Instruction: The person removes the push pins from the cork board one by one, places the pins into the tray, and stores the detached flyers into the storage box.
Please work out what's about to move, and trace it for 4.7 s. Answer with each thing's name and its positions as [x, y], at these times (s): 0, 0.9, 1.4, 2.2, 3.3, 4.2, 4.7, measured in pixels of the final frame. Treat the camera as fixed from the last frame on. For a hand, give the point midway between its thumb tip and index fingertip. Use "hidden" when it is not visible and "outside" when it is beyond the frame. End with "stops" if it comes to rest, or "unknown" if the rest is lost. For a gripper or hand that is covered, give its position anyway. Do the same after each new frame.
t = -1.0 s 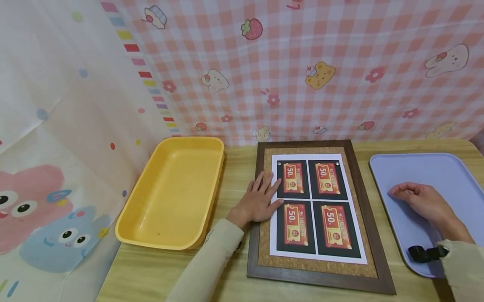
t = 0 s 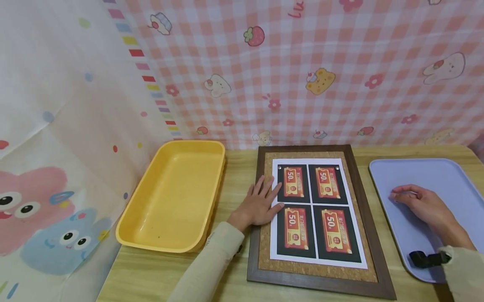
right hand: [383, 190] [376, 181] [360, 175] [344, 168] [334, 164] stops

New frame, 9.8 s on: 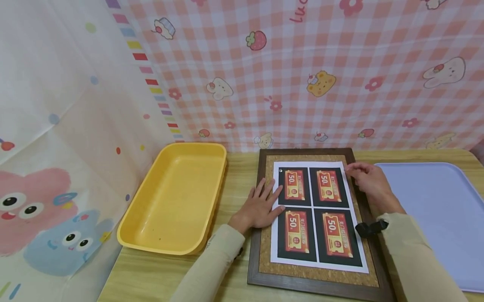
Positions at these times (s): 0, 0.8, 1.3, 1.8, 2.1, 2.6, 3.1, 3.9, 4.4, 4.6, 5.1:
silver push pin: [346, 169] [361, 173] [371, 174] [382, 179] [386, 180] [391, 184] [393, 188] [396, 193] stops
right hand: [340, 166] [355, 169] [364, 173] [374, 177] [377, 178] [382, 182] [384, 185] [388, 189] stops

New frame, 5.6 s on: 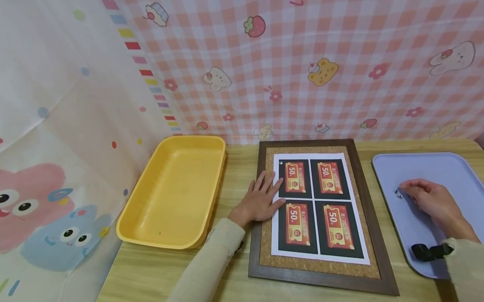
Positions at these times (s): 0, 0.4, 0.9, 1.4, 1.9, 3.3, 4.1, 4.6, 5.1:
right hand: [393, 184] [393, 184] [392, 184] [392, 185] [392, 185] [393, 183] [391, 179] [370, 167] [347, 163]

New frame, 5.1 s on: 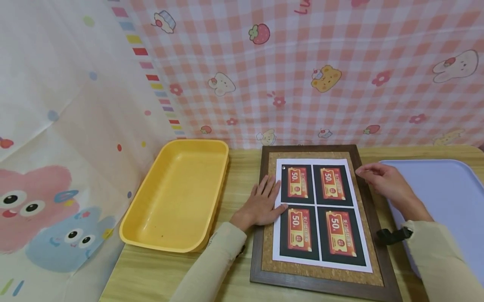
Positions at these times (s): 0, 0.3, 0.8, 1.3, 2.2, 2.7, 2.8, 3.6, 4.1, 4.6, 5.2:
right hand: [350, 169] [338, 167] [318, 165] [302, 165] [286, 166] [282, 165] stops

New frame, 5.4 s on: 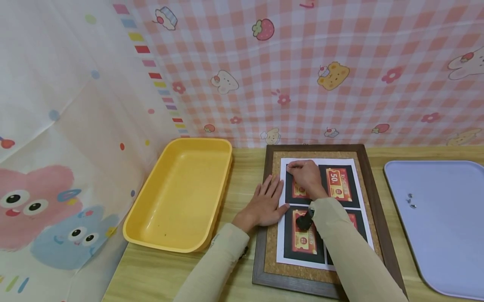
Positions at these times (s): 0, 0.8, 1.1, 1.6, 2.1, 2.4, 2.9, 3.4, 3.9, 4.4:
silver push pin: [287, 168] [287, 168] [287, 169] [287, 169] [287, 168] [287, 169] [287, 169] [292, 171] [296, 171] [304, 171]
right hand: [284, 167] [284, 167] [284, 167] [284, 167] [284, 167] [284, 167] [285, 167] [288, 168] [294, 170] [301, 170]

